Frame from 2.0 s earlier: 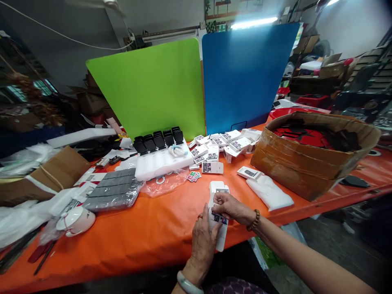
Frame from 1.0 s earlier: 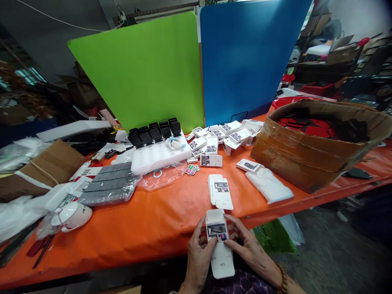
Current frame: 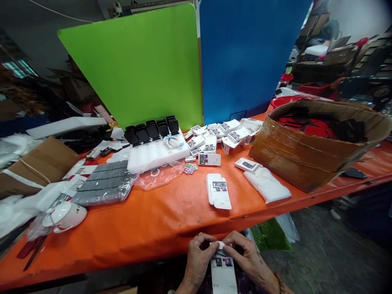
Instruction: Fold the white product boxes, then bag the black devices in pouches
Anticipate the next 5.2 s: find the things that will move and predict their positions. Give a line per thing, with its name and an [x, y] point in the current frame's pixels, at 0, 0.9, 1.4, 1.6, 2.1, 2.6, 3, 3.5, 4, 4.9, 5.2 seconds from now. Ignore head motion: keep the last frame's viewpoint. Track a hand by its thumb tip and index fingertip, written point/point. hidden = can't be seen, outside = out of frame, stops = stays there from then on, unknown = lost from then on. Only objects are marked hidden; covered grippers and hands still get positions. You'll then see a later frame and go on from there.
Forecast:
white printed product box: [224, 272] [224, 268] [225, 259] [221, 175] hidden hidden hidden hidden hidden hidden hidden
white printed product box: [219, 191] [219, 191] [219, 191] [219, 191] [219, 193] [221, 196] [217, 221] [207, 221] [213, 239] [220, 263] [220, 267]
left hand: [218, 242]/[217, 243] [223, 249]/[218, 249] [218, 234]/[213, 232] [205, 217]/[202, 213] [221, 221]/[218, 203] [212, 208]/[209, 193] [211, 211]/[205, 195] [206, 211]/[208, 205] [212, 227]/[200, 209] [215, 236]/[211, 234] [216, 241]/[215, 244]
right hand: [224, 244]/[225, 251] [224, 248]/[221, 248] [222, 233]/[224, 237] [229, 170]/[232, 169] [217, 185]/[216, 181] [217, 187]/[216, 181] [211, 206]/[216, 200] [212, 211]/[213, 201] [220, 236]/[219, 214] [218, 235]/[219, 234] [222, 242]/[221, 250]

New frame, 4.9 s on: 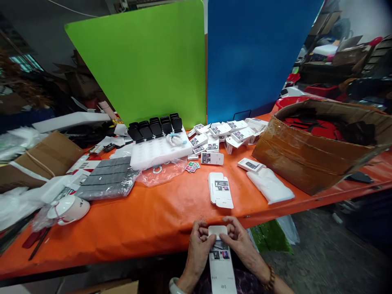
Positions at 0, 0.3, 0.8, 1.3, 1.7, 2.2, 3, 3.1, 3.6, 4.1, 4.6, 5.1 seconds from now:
white printed product box: [221, 261] [222, 265] [222, 266] [227, 234] [225, 129] stops
white printed product box: [221, 190] [221, 190] [221, 190] [221, 190] [221, 190] [224, 193] [216, 237] [215, 236] [212, 238] [223, 265] stops
left hand: [216, 234]/[212, 232] [217, 239]/[216, 242] [217, 237]/[216, 242] [210, 220]/[206, 218] [219, 216]/[217, 203] [222, 217]/[221, 202] [216, 217]/[219, 215] [212, 215]/[215, 214] [210, 223]/[202, 211] [220, 245]/[217, 244] [218, 236]/[216, 238] [217, 234]/[215, 238]
right hand: [219, 233]/[220, 232] [223, 241]/[222, 248] [221, 237]/[223, 245] [223, 209]/[228, 208] [223, 172]/[224, 170] [219, 186]/[218, 179] [208, 214]/[211, 211] [210, 212]/[210, 208] [219, 234]/[220, 224] [226, 253]/[230, 251] [220, 237]/[222, 241] [219, 234]/[222, 241]

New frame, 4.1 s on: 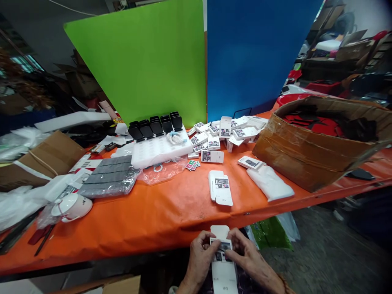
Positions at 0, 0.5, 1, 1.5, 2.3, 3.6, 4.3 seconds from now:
white printed product box: [223, 260] [221, 261] [222, 262] [224, 266] [233, 121] stops
white printed product box: [221, 188] [221, 188] [221, 188] [221, 188] [221, 190] [214, 224] [219, 244]
left hand: [220, 241]/[217, 240] [219, 232]/[217, 234] [217, 230]/[215, 235] [220, 241]/[216, 242] [218, 211]/[219, 201] [213, 214]/[217, 210] [219, 235]/[212, 219]
right hand: [226, 249]/[230, 247] [221, 233]/[222, 238] [219, 230]/[222, 237] [220, 242]/[223, 247] [219, 182]/[218, 178] [212, 209]/[213, 203] [225, 240]/[223, 221]

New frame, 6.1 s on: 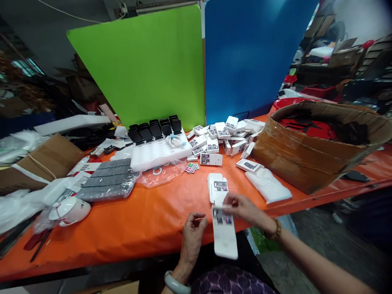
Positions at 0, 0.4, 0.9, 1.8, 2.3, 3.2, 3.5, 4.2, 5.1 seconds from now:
white printed product box: [224, 230] [232, 121] hidden hidden hidden hidden hidden hidden hidden
white printed product box: [219, 188] [220, 191] [220, 194] [207, 218] [219, 240] [226, 267] [226, 264] [226, 227] [220, 123]
left hand: [206, 219]/[205, 218] [218, 214]/[217, 202] [217, 211]/[213, 197] [209, 212]/[210, 209] [217, 233]/[205, 214] [220, 239]/[219, 241] [219, 236]/[217, 234] [209, 218]/[208, 215] [216, 212]/[213, 196]
right hand: [223, 206]/[228, 206] [215, 177]/[216, 174] [217, 187]/[216, 180] [210, 205]/[211, 197] [225, 235]/[222, 215] [226, 239]/[227, 245] [224, 235]/[227, 240] [226, 205]/[231, 205] [217, 186]/[217, 180]

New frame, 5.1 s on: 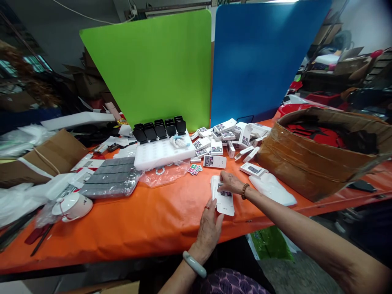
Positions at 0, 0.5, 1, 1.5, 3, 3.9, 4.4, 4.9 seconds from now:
white printed product box: [224, 197] [220, 224] [211, 224] [223, 250] [228, 275] [233, 141] stops
white printed product box: hidden [225, 191] [225, 191] [225, 191] [225, 191] [223, 194] [225, 197] [223, 228]
left hand: [219, 215]/[216, 199] [219, 219]/[208, 201] [210, 216]/[210, 212] [221, 242]/[210, 221] [223, 248]/[220, 253] [223, 221]/[221, 205] [217, 211]/[213, 196] [221, 223]/[212, 205]
right hand: [220, 189]/[220, 183] [213, 206]/[219, 204] [216, 215]/[220, 208] [227, 245]/[223, 221] [227, 248]/[229, 255] [221, 186]/[220, 182] [223, 187]/[221, 184] [215, 211]/[220, 208]

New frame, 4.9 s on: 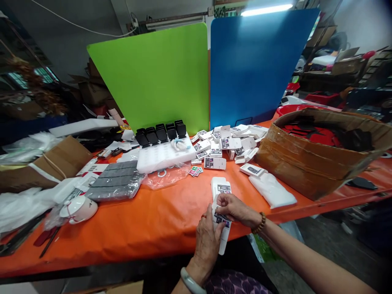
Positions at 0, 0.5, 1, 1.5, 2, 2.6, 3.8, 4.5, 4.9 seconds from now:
white printed product box: [222, 225] [211, 225] [224, 251] [228, 264] [229, 268] [228, 269] [238, 132] stops
white printed product box: [222, 187] [222, 187] [222, 187] [222, 187] [222, 187] [222, 187] [224, 197] [222, 217] [213, 219]
left hand: [221, 222]/[213, 205] [211, 217]/[212, 216] [222, 244]/[213, 227] [223, 238]/[221, 238] [222, 240]/[220, 239] [225, 247]/[219, 249] [224, 222]/[223, 205] [222, 218]/[213, 200] [214, 216]/[216, 213]
right hand: [216, 211]/[220, 208] [219, 225]/[223, 222] [228, 243]/[226, 224] [228, 239]/[229, 235] [225, 239]/[227, 244] [225, 250]/[227, 254] [220, 186]/[221, 184] [215, 202]/[220, 200] [220, 212]/[223, 202]

